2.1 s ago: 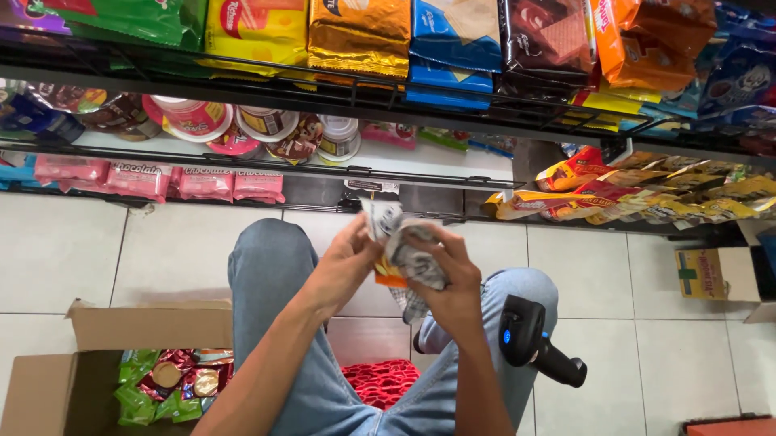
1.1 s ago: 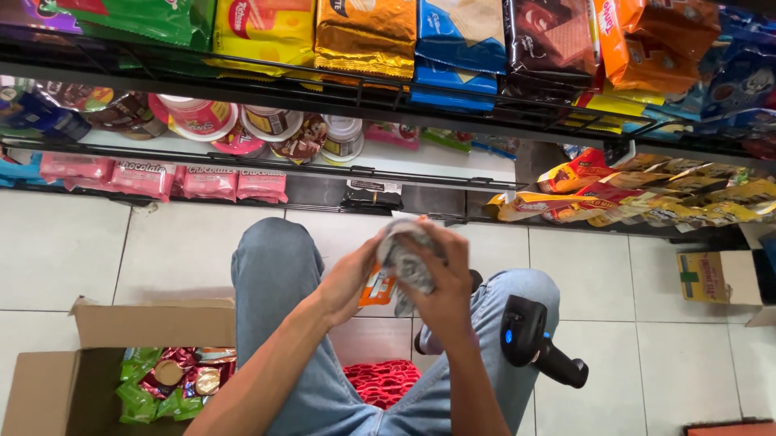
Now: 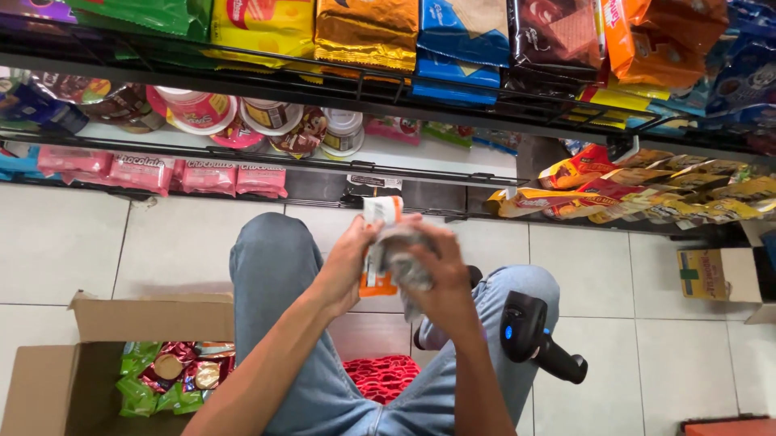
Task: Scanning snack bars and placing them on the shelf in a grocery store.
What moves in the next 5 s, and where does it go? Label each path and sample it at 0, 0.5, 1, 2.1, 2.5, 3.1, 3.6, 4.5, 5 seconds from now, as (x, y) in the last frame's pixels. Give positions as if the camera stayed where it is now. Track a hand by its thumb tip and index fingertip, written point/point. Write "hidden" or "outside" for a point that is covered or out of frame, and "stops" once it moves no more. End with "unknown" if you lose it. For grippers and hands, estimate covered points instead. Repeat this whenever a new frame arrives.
orange and white snack bar: (378, 242) (378, 244) (360, 223) (380, 259) (205, 191) (343, 212) (428, 241) (434, 245) (507, 269)
checkered cloth: (404, 257) (413, 272) (388, 299) (408, 258) (328, 284) (252, 295) stops
black barcode scanner: (535, 337) (535, 337) (535, 337) (535, 337) (535, 337) (535, 337) (506, 326) (524, 325) (528, 364)
left hand: (375, 217)/(394, 210) (365, 213)/(382, 207) (352, 198)/(367, 196) (382, 225)/(407, 221) (164, 180)/(189, 162) (310, 205)/(326, 185) (413, 245)/(412, 204) (403, 265)/(424, 231) (495, 321)/(542, 308)
right hand: (391, 290)/(394, 257) (396, 288)/(402, 241) (378, 322)/(366, 285) (401, 260)/(421, 226) (314, 310)/(338, 271) (510, 374)/(552, 311) (497, 356)/(515, 325) (517, 353)/(544, 318) (532, 391)/(560, 327)

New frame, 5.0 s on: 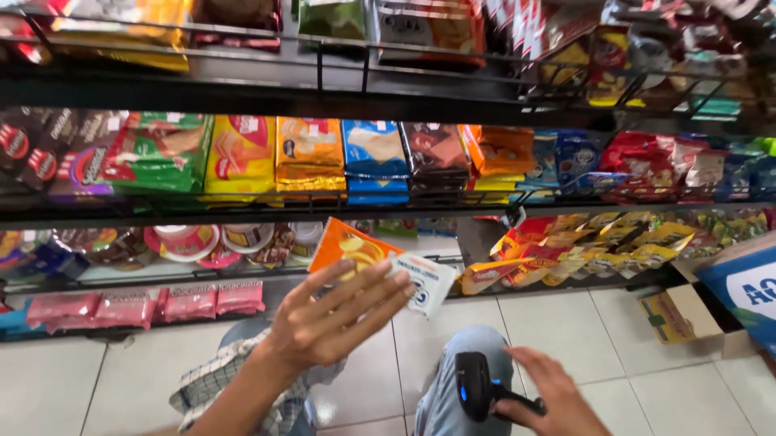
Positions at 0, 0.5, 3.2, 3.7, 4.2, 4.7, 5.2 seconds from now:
orange and white snack bar: (382, 266) (488, 358) (453, 64) (452, 58) (474, 60) hidden hidden
checkered cloth: (230, 385) (230, 385) (230, 385) (230, 385) (230, 385) (305, 388) (308, 371)
black barcode scanner: (485, 389) hidden hidden hidden (495, 364) stops
left hand: (385, 303)/(408, 286) (471, 396)/(514, 400) unknown
right hand: (497, 416)/(502, 348) (491, 330)/(478, 247) (477, 81)/(469, 43) (484, 64)/(481, 23) (335, 401)/(318, 330) outside/(266, 399) (289, 419)/(275, 378)

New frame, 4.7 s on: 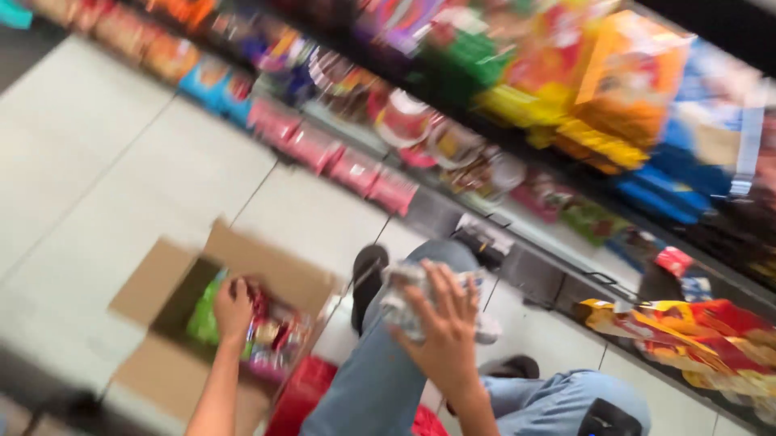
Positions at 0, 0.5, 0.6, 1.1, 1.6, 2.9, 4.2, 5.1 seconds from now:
orange and white snack bar: hidden hidden hidden (309, 295) (261, 297) (512, 269) (496, 247) (486, 256)
checkered cloth: (418, 300) (415, 288) (414, 289) (415, 286) (473, 295) (550, 279) (504, 291) (520, 295)
left hand: (241, 279)/(247, 278) (293, 306)/(285, 301) (307, 303)/(301, 292) (324, 295)/(318, 287) (264, 300)/(249, 300) (506, 259)/(522, 255) (485, 226)/(506, 236) (491, 248)/(498, 243)
right hand: (388, 331)/(400, 285) (399, 313)/(413, 275) (399, 313)/(412, 275) (400, 310)/(413, 275) (471, 307)/(487, 283) (521, 289)/(548, 265) (485, 314)/(493, 288) (503, 309)/(511, 286)

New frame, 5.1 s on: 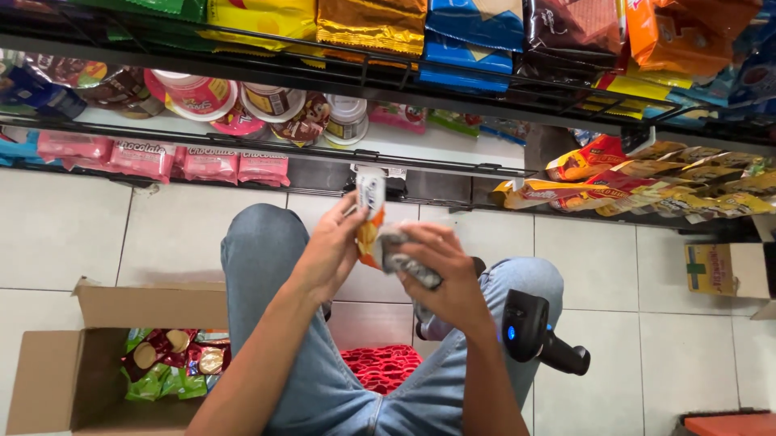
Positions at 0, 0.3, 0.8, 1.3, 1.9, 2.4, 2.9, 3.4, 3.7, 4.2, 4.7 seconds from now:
orange and white snack bar: (369, 218) (360, 224) (366, 215) (364, 219) (402, 260) (394, 244) (369, 222) (385, 219) (387, 252) (251, 201) (303, 201)
checkered cloth: (410, 258) (418, 259) (383, 269) (395, 270) (443, 244) (434, 248) (422, 271) (397, 270) (424, 230) (341, 265) (307, 303)
left hand: (368, 209)/(378, 195) (345, 193)/(389, 195) (349, 197)/(391, 205) (351, 197)/(382, 191) (403, 242)/(428, 239) (399, 235)/(417, 247) (354, 195)/(391, 183) (371, 204)/(398, 189) (381, 219)/(408, 211) (223, 189)/(261, 170) (307, 209)/(288, 158)
right hand: (404, 273)/(402, 246) (412, 265)/(415, 231) (378, 290)/(367, 266) (395, 287)/(388, 266) (428, 250)/(440, 223) (423, 255)/(430, 228) (414, 276)/(419, 248) (391, 285)/(392, 262) (407, 246)/(418, 220) (332, 297)/(335, 265) (505, 346)/(547, 280)

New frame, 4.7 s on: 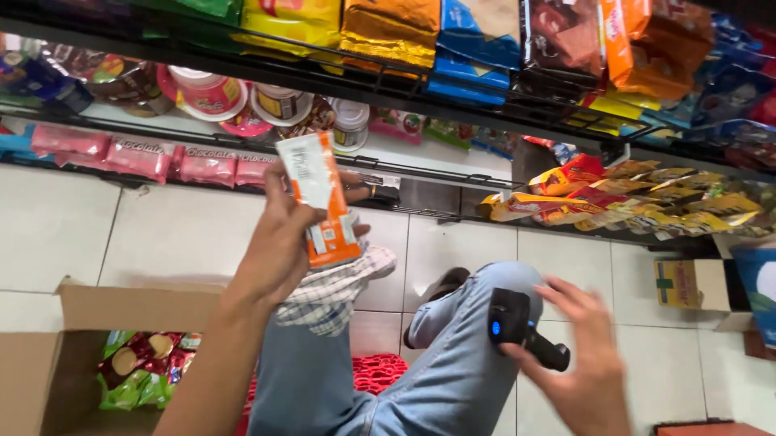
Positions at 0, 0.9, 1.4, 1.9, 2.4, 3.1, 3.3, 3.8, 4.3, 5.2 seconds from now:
orange and white snack bar: (318, 200) (436, 240) (432, 228) (437, 242) (431, 237) (556, 184) (635, 215) outside outside outside
black barcode scanner: (520, 328) (499, 318) (537, 338) (505, 333) (517, 338) (545, 391) stops
left hand: (321, 207)/(306, 158) (420, 264)/(440, 224) (411, 253)/(433, 210) (421, 267)/(440, 229) (416, 265)/(433, 222) (515, 232)/(583, 102) (552, 255)/(722, 148) outside (672, 178)/outside (690, 149)/outside
right hand: (504, 348)/(546, 285) (476, 343)/(480, 339) (519, 357)/(534, 336) (476, 349)/(488, 344) (492, 357)/(512, 329) (552, 368)/(593, 311) (659, 383)/(716, 328) outside unknown

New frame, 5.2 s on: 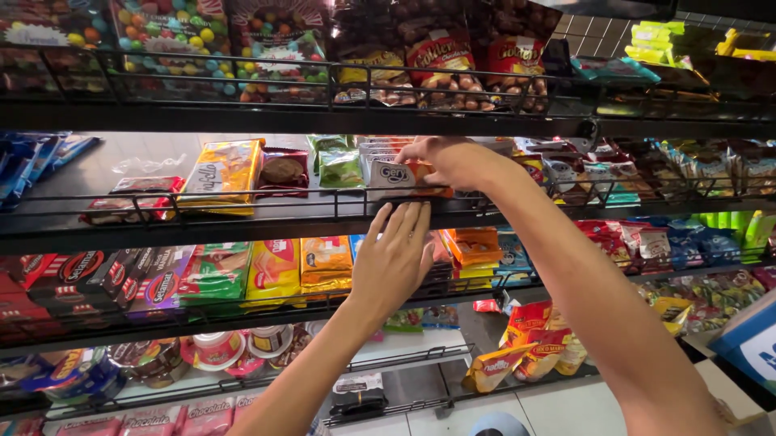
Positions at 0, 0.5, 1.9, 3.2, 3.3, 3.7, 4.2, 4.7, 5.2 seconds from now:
orange and white snack bar: hidden hidden hidden outside outside outside outside (359, 349) (401, 365)
checkered cloth: hidden hidden outside (336, 432) (335, 434) (340, 431) (406, 372) (427, 361) (423, 359)
left hand: (430, 248)/(423, 206) (424, 248)/(418, 204) outside outside outside outside outside (362, 349)/(363, 328) (391, 352)/(408, 343)
right hand: (425, 180)/(399, 161) (431, 184)/(386, 170) outside outside/(310, 414) outside/(310, 416) outside/(320, 414) (409, 344)/(395, 335) (428, 351)/(429, 325) (413, 364)/(412, 339)

